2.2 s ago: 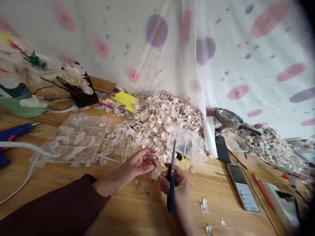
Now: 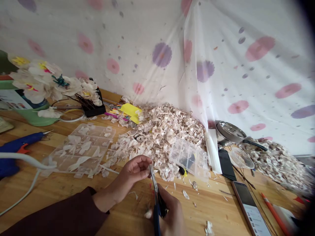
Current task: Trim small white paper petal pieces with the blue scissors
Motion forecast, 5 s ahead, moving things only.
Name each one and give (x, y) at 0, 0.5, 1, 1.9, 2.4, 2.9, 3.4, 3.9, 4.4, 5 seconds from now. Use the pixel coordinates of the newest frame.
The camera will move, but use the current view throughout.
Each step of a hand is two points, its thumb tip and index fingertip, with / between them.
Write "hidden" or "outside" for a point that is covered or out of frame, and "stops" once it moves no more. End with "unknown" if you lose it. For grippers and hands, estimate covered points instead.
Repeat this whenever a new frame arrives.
blue-handled scissors: (157, 197) (157, 197) (161, 194) (158, 197) (157, 196) (157, 196) (163, 196) (172, 192) (171, 191) (174, 191)
small white paper petal: (150, 170) (150, 169) (152, 172) (150, 169) (149, 169) (149, 169) (152, 175) (156, 192) (157, 190) (157, 189)
left hand: (152, 171)/(151, 164) (151, 170)/(150, 161) (152, 168)/(149, 166) (151, 169)/(151, 157) (151, 170)/(151, 156) (150, 170)/(151, 156) (153, 173)/(154, 160) (156, 200)/(164, 177) (158, 190)/(162, 171) (158, 185)/(162, 171)
right hand: (144, 211)/(146, 194) (145, 208)/(147, 193) (150, 206)/(148, 194) (149, 207)/(149, 194) (149, 207)/(149, 194) (148, 204)/(148, 197) (153, 201)/(154, 193) (159, 192)/(163, 184) (159, 193)/(165, 180) (163, 191)/(168, 179)

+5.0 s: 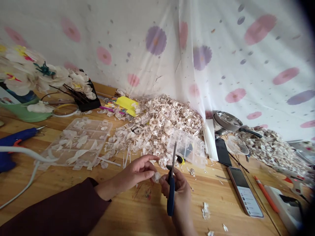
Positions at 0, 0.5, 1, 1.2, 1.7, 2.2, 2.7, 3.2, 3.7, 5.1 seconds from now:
blue-handled scissors: (172, 178) (170, 178) (167, 178) (170, 178) (162, 183) (165, 178) (170, 181) (171, 181) (161, 182) (154, 183)
small white paper petal: (156, 176) (156, 178) (154, 181) (156, 179) (152, 170) (154, 174) (158, 179) (157, 179) (150, 166) (148, 159)
left hand: (156, 172)/(160, 160) (156, 176)/(159, 159) (156, 181)/(160, 163) (157, 185)/(161, 163) (153, 170)/(155, 154) (156, 176)/(158, 157) (158, 180)/(160, 163) (159, 183)/(160, 163) (150, 166)/(153, 150) (150, 161)/(149, 147)
right hand: (161, 178)/(166, 167) (157, 180)/(163, 169) (154, 183)/(162, 171) (156, 179)/(163, 168) (152, 187)/(155, 176) (156, 183)/(161, 171) (156, 182)/(164, 171) (156, 182)/(164, 172) (149, 192)/(152, 178) (149, 188)/(154, 168)

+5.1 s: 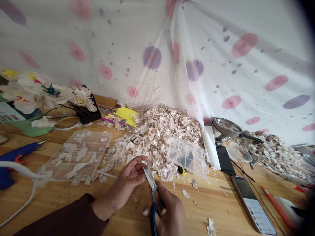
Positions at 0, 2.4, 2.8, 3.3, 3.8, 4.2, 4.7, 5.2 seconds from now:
blue-handled scissors: (154, 197) hidden (156, 197) (155, 197) (159, 195) (161, 198) (157, 202) (158, 202)
small white paper petal: (146, 171) (145, 172) (146, 172) (145, 171) (145, 172) (145, 174) (141, 176) (141, 177)
left hand: (148, 174)/(148, 159) (146, 173)/(148, 156) (146, 173)/(148, 155) (146, 172)/(147, 155) (146, 171)/(147, 155) (146, 175)/(147, 155) (141, 181)/(147, 155) (142, 182)/(147, 154)

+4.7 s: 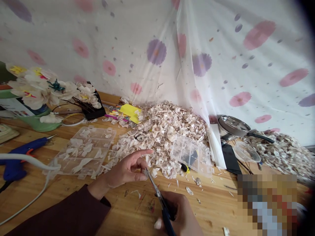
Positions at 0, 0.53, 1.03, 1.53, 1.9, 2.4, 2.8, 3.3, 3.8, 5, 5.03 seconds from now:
blue-handled scissors: (161, 199) (162, 199) (160, 201) (161, 202) (160, 203) (162, 202) (178, 191) (176, 188) stops
small white paper petal: (145, 173) (145, 174) (144, 174) (143, 177) (143, 179) (143, 179) (149, 170) (161, 183) (162, 185) (157, 182) (156, 179)
left hand: (145, 178)/(151, 152) (146, 179)/(151, 152) (144, 178)/(150, 151) (144, 184)/(153, 156) (144, 186)/(154, 157) (143, 186)/(154, 158) (150, 167)/(152, 157) (161, 181)/(159, 169) (162, 186)/(161, 172) (159, 181)/(154, 180) (158, 179)/(154, 178)
right hand: (157, 222)/(159, 196) (157, 222)/(157, 198) (159, 226)/(159, 197) (158, 228)/(160, 202) (158, 229)/(159, 203) (157, 220)/(157, 219) (168, 190)/(166, 181) (162, 191)/(167, 178) (163, 190)/(169, 180) (166, 188)/(168, 180) (166, 188)/(168, 180)

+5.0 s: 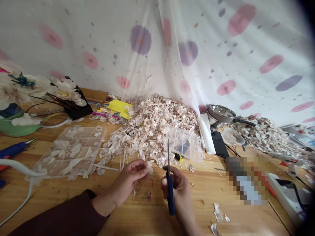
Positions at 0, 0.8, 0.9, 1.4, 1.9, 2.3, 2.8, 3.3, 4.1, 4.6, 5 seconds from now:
blue-handled scissors: (169, 176) (151, 185) (154, 185) (153, 183) (152, 184) (152, 184) (154, 183) (164, 178) (166, 180) (159, 182) (153, 182)
small white paper petal: (150, 170) (140, 161) (140, 161) (140, 162) (141, 161) (140, 161) (141, 160) (154, 175) (156, 183) (148, 165) (140, 160)
left hand: (151, 169)/(147, 169) (143, 160)/(138, 155) (143, 161)/(139, 154) (143, 165)/(140, 156) (143, 164)/(140, 154) (143, 164)/(142, 152) (142, 163)/(141, 150) (153, 175)/(151, 169) (158, 183)/(155, 181) (148, 165)/(145, 164) (142, 160)/(138, 155)
right hand: (160, 177)/(162, 170) (146, 199)/(150, 190) (149, 195)/(151, 182) (148, 194)/(148, 181) unknown

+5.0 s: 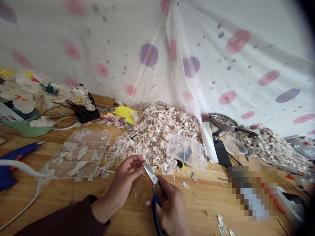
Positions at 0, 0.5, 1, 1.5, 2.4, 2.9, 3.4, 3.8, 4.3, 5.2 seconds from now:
blue-handled scissors: (156, 188) (156, 187) (156, 186) (157, 186) (171, 184) (172, 184) (175, 183) (173, 183) (172, 182) (167, 185)
small white paper petal: (145, 165) (145, 164) (146, 163) (146, 163) (155, 186) (156, 186) (159, 185) (157, 185) stops
left hand: (147, 165)/(143, 160) (147, 166)/(144, 159) (147, 164)/(144, 158) (147, 166)/(144, 158) (159, 189)/(158, 170) (159, 191)/(158, 169) (160, 190)/(159, 180) (160, 188)/(158, 187) (157, 182)/(156, 183) (159, 185)/(156, 184)
right hand: (151, 198)/(152, 182) (152, 197)/(151, 182) (150, 195)/(150, 183) (151, 195)/(152, 189) (157, 187)/(164, 176) (158, 185)/(166, 175) (161, 183)/(168, 173) (161, 183)/(167, 174) (160, 183)/(165, 176) (153, 191)/(161, 177)

